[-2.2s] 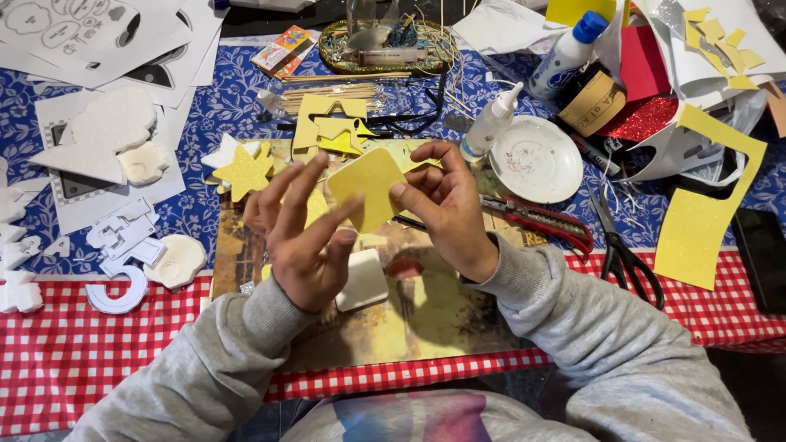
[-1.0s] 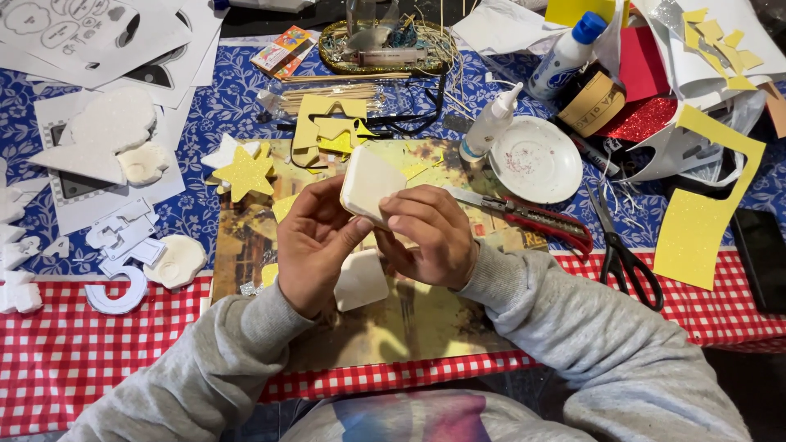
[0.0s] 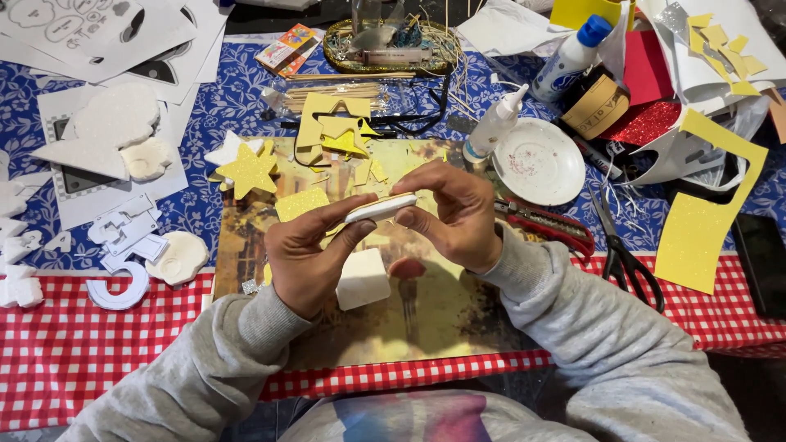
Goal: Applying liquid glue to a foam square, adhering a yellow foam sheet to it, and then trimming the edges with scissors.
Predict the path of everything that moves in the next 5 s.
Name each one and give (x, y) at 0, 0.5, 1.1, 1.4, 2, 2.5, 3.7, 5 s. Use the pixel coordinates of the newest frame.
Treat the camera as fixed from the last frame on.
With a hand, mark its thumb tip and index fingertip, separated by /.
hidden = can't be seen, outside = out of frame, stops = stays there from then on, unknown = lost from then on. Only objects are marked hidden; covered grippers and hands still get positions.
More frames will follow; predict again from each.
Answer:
white foam square with yellow backing: (381, 209) (383, 214) (385, 213) (381, 215) (386, 224) (364, 223) (353, 206) (354, 203)
left hand: (368, 226)/(365, 197) (366, 231)/(364, 204) (370, 232)/(366, 203) (373, 234)/(368, 204) (373, 244)/(379, 213) (371, 235)/(369, 204) (339, 199)/(331, 189) (353, 203)/(351, 186)
right hand: (400, 217)/(401, 192) (404, 218)/(406, 196) (397, 220)/(396, 195) (394, 226)/(391, 202) (389, 290)/(372, 236) (402, 276)/(390, 211) (441, 235)/(405, 205) (391, 201)/(419, 136)

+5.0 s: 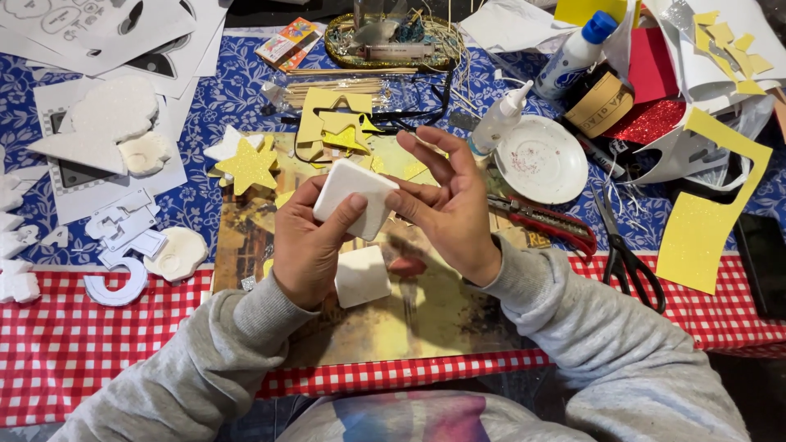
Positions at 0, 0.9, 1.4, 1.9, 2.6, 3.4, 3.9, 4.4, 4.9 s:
white foam square with yellow backing: (356, 199) (365, 208) (363, 209) (363, 208) (375, 218) (343, 190) (354, 199) (352, 205) (370, 212)
left hand: (356, 199)/(354, 181) (372, 220)/(367, 199) (370, 220)/(365, 198) (367, 215)/(363, 197) (371, 233)/(369, 206) (339, 189)/(334, 166) (353, 199)/(347, 173) (360, 206)/(340, 185) (376, 224)/(370, 202)
right hand: (394, 197)/(423, 131) (395, 205)/(417, 139) (395, 206)/(416, 142) (397, 206)/(422, 140) (411, 228)/(447, 152) (485, 151)/(471, 168) (470, 117)/(580, 57) (501, 137)/(546, 102) (390, 222)/(394, 166)

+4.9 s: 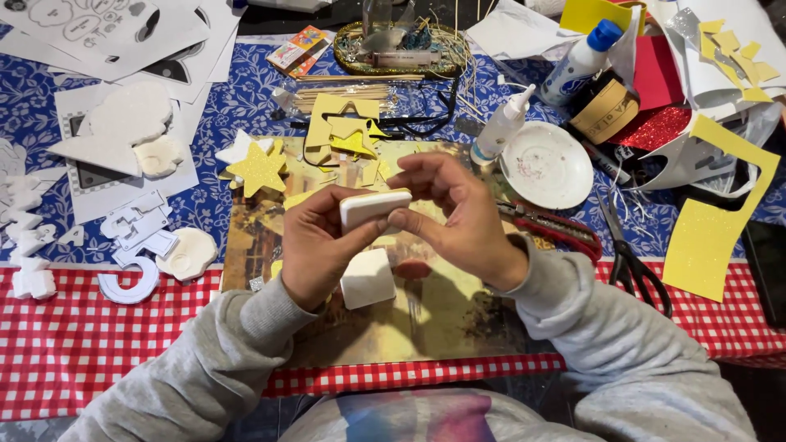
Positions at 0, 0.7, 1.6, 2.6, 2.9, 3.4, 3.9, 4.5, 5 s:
white foam square with yellow backing: (375, 211) (381, 214) (365, 210) (371, 219) (367, 213) (368, 213) (363, 211) (359, 208) (363, 213)
black-handled scissors: (625, 252) (625, 252) (625, 252) (625, 252) (625, 252) (625, 252) (619, 260) (663, 278) (551, 292)
left hand: (381, 223)/(375, 201) (381, 223)/(381, 199) (367, 210)/(360, 188) (368, 212)/(365, 195) (361, 203)/(376, 187) (363, 204)/(373, 187) (360, 205)/(351, 193) (365, 210)/(354, 189) (364, 212)/(352, 196)
right hand: (394, 221)/(399, 166) (401, 213)/(407, 164) (518, 153)/(506, 151) (579, 245)/(568, 224) (582, 244)/(568, 228) (655, 225)/(656, 221) (643, 288)/(647, 259) (679, 316)/(685, 292) (697, 296)/(605, 269)

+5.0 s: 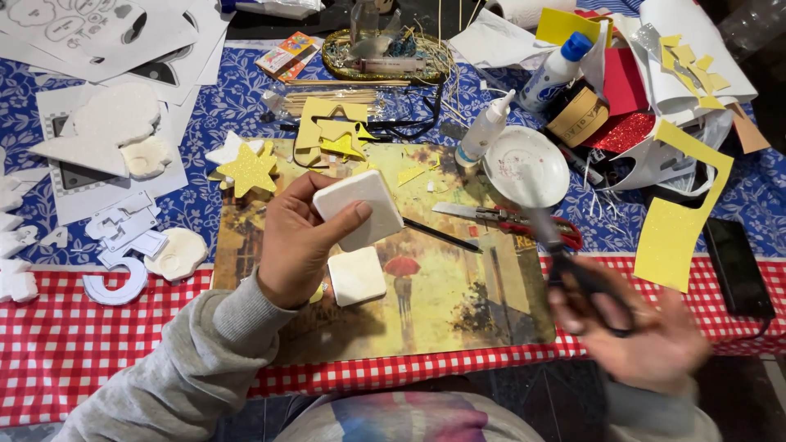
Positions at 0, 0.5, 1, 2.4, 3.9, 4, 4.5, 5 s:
white foam square with yellow backing: (359, 210) (350, 205) (359, 211) (354, 211) (357, 222) (360, 226) (370, 232) (370, 233)
black-handled scissors: (564, 260) (416, 201) (417, 223) (411, 232) (422, 223) stops
left hand: (360, 209)/(348, 194) (348, 203)/(334, 187) (358, 210)/(345, 198) (356, 209)/(341, 197) (366, 224)/(359, 207) (370, 229)/(362, 210) (379, 235)/(372, 218) (380, 235)/(372, 219)
right hand: (665, 287)/(584, 264) (410, 263)/(401, 223) (429, 295)/(403, 246) (408, 292)/(408, 260) (418, 289)/(415, 245) (418, 290)/(415, 246) (411, 289)/(410, 246) (410, 284)/(413, 246)

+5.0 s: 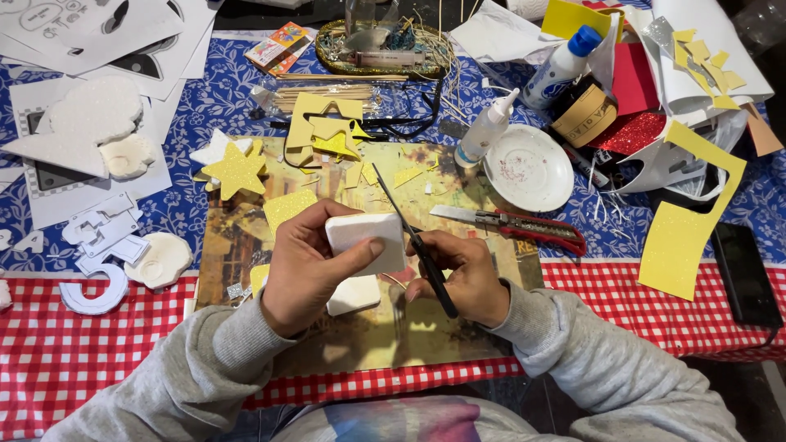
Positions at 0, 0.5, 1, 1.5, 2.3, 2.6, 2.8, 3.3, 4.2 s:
white foam square with yellow backing: (365, 243) (362, 242) (357, 237) (361, 239) (385, 251) (365, 242) stops
black-handled scissors: (416, 241) (419, 239) (456, 203) (449, 211) (449, 242) (431, 247) (424, 250) stops
left hand: (375, 246)/(367, 228) (372, 246)/(364, 225) (368, 243)/(364, 224) (379, 248)/(379, 222) (390, 263)/(392, 241) (373, 249)/(378, 230) (373, 249)/(381, 226) (376, 251)/(384, 234) (374, 248)/(375, 231)
right hand: (406, 294)/(410, 254) (404, 285)/(414, 241) (439, 245)/(436, 215) (427, 250)/(431, 217) (414, 279)/(422, 241) (432, 302)/(416, 252) (424, 314)/(410, 257) (421, 311)/(410, 256) (422, 308)/(411, 258)

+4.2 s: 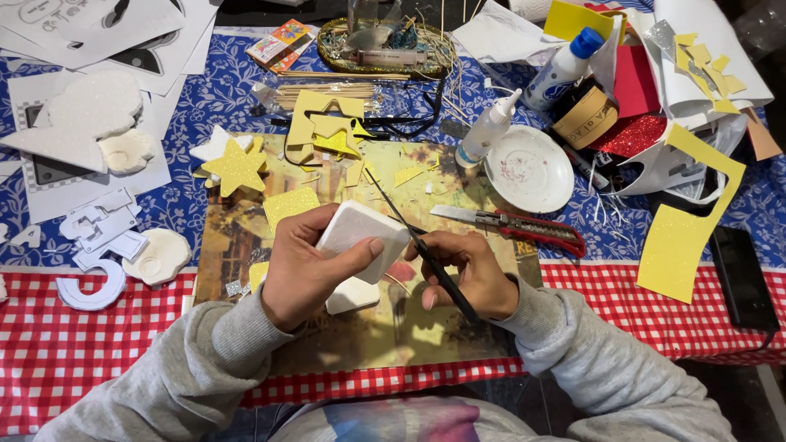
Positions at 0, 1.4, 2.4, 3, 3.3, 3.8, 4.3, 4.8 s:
white foam square with yellow backing: (364, 241) (385, 256) (395, 238) (397, 236) (405, 239) (393, 248) (357, 217) (357, 209)
black-handled scissors: (422, 247) (459, 235) (464, 203) (450, 196) (437, 202) (420, 214) (457, 235) (481, 266)
left hand: (375, 247)/(376, 230) (399, 271)/(400, 239) (387, 254)/(391, 230) (395, 267)/(391, 217) (369, 241)/(366, 196) (401, 286)/(374, 198) (365, 264)/(353, 177) (351, 207)/(372, 184)
right hand: (422, 307)/(411, 257) (421, 271)/(430, 233) (426, 245)/(434, 214) (430, 238)/(427, 215) (432, 236)/(419, 229) (419, 250)/(394, 240) (444, 260)/(456, 222) (516, 294)/(497, 246)

